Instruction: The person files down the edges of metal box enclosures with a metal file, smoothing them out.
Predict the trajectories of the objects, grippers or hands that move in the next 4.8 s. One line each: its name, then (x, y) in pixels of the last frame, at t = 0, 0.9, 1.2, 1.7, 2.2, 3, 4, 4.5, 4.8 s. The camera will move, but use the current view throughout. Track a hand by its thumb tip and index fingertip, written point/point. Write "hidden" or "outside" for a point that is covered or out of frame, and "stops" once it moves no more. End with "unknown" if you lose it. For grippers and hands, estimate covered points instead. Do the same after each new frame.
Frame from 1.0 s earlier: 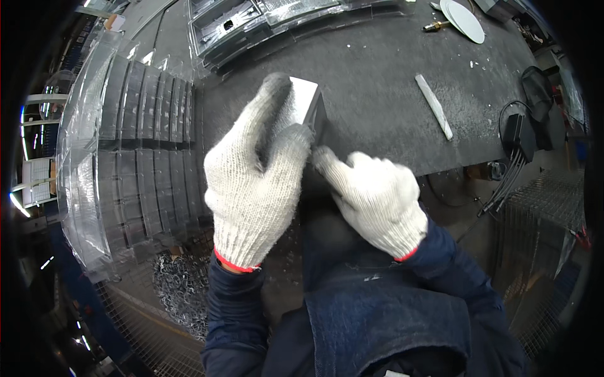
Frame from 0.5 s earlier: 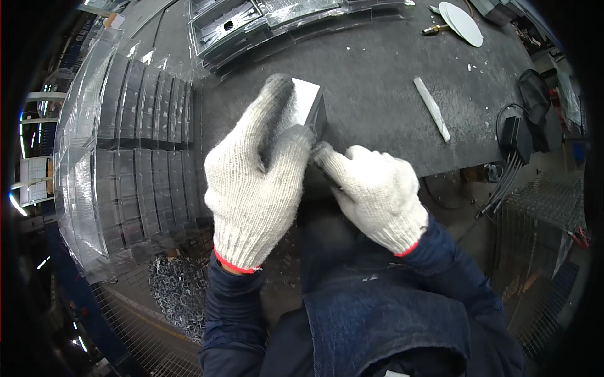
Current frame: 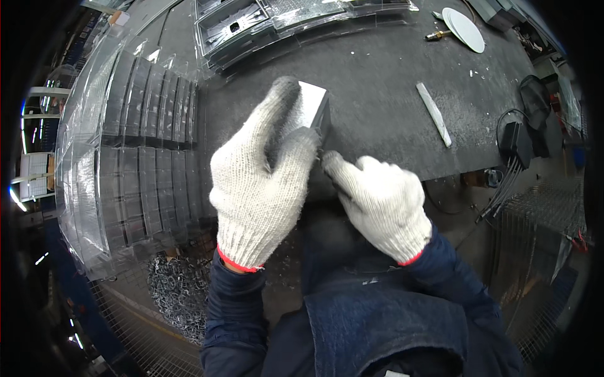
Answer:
gray metal box enclosure: (309, 115) (293, 141) (278, 154) (268, 157) (303, 146) (313, 133) (282, 156) (296, 153) (294, 151)
flat metal file with handle: (320, 157) (305, 169) (300, 174) (293, 166) (316, 151) hidden (365, 104) stops
white rolled sanding stick: (434, 114) (434, 114) (434, 114) (434, 114) (434, 114) (434, 114) (430, 110) (350, 168) (300, 160)
left hand: (300, 132)/(281, 86) (302, 187)/(270, 159) (266, 191)/(238, 161) (279, 164)/(213, 103) (310, 110)/(283, 72) (333, 116)/(311, 75) (277, 122)/(253, 88) (297, 122)/(275, 85) (302, 124)/(281, 86)
right hand: (342, 184)/(330, 161) (332, 184)/(319, 153) (325, 205)/(314, 179) (322, 197)/(314, 171) (345, 176)/(333, 150) (346, 185)/(329, 159) (441, 130)/(448, 112) (379, 187)/(373, 171) (316, 172)/(314, 161)

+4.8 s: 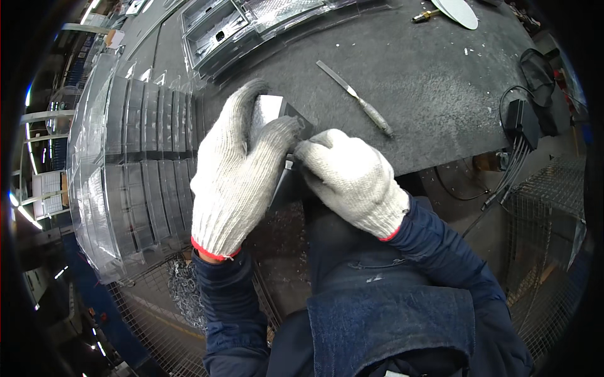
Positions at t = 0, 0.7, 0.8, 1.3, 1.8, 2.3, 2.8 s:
gray metal box enclosure: (281, 151) (281, 120) (274, 115) (285, 119) (276, 122) (271, 131) (269, 135)
white rolled sanding stick: (292, 158) (305, 164) (306, 165) (316, 170) (314, 144) (307, 151) (291, 168)
left hand: (285, 124)/(264, 89) (298, 131)/(271, 93) (292, 123)/(266, 88) (301, 133)/(277, 92) (304, 133)/(262, 94) (264, 160)/(217, 134) (265, 176)/(217, 146)
right hand: (309, 169)/(306, 158) (317, 170)/(313, 153) (306, 170)/(303, 153) (337, 168)/(331, 160) (327, 152)/(323, 138) (321, 148)/(327, 147) (304, 164)/(307, 166)

